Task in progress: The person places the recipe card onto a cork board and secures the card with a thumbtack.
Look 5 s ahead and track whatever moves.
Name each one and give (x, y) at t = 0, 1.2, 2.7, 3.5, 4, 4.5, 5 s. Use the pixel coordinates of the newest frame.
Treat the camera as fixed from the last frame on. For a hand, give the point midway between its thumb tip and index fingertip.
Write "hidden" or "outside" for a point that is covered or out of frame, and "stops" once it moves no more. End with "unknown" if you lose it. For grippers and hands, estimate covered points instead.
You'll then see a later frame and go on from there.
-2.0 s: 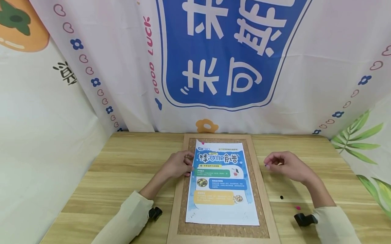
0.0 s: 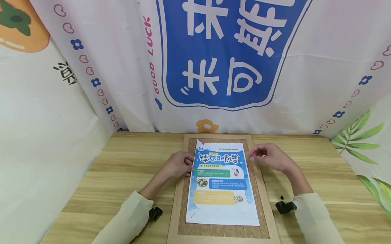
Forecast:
purple thumbtack: (251, 157) (243, 149) (232, 145) stops
right hand: (245, 157) (237, 149) (227, 145) stops

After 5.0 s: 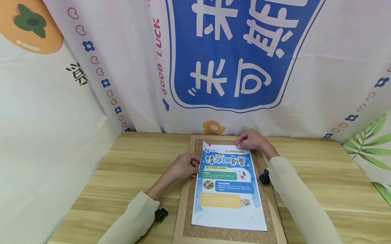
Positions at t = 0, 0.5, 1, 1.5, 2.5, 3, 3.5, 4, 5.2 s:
right hand: (231, 145) (232, 145) (231, 144) (231, 144) (231, 144) (231, 145) (231, 146) (232, 145) (263, 163)

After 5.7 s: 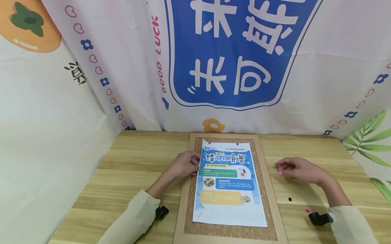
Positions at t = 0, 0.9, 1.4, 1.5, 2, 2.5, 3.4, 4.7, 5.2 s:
pink thumbtack: (308, 211) (308, 211) (308, 211) (308, 211) (308, 211) (309, 210) (301, 202) (271, 194) (260, 191)
right hand: (271, 170) (286, 185) (289, 193) (290, 195) (297, 201) (300, 210) (293, 202) (265, 194) (255, 191)

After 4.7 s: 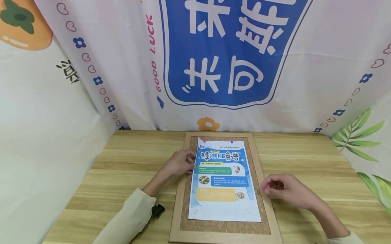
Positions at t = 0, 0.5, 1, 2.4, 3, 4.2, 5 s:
pink thumbtack: (265, 190) (254, 187) (246, 186) (225, 196) (216, 205) (200, 209) (197, 213)
right hand: (258, 190) (249, 188) (240, 188) (219, 197) (209, 207) (195, 210) (192, 213)

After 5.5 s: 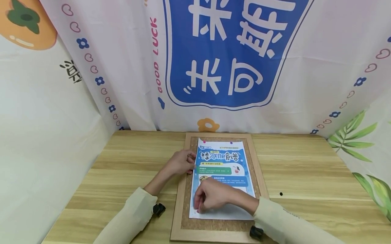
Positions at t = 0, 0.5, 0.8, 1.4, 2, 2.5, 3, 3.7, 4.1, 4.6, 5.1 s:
right hand: (193, 211) (192, 209) (192, 209) (192, 209) (191, 208) (190, 208) (192, 208) (202, 197) (212, 191) (223, 189) (236, 187)

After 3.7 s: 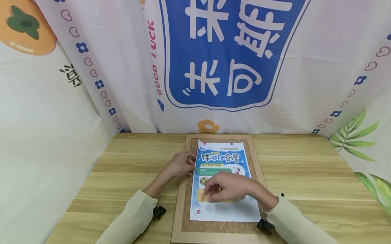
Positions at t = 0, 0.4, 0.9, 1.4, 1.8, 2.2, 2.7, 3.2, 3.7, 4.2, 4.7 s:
right hand: (202, 199) (212, 192) (223, 191) (236, 189) (243, 187) (252, 186) (260, 188) (269, 187) (273, 189) stops

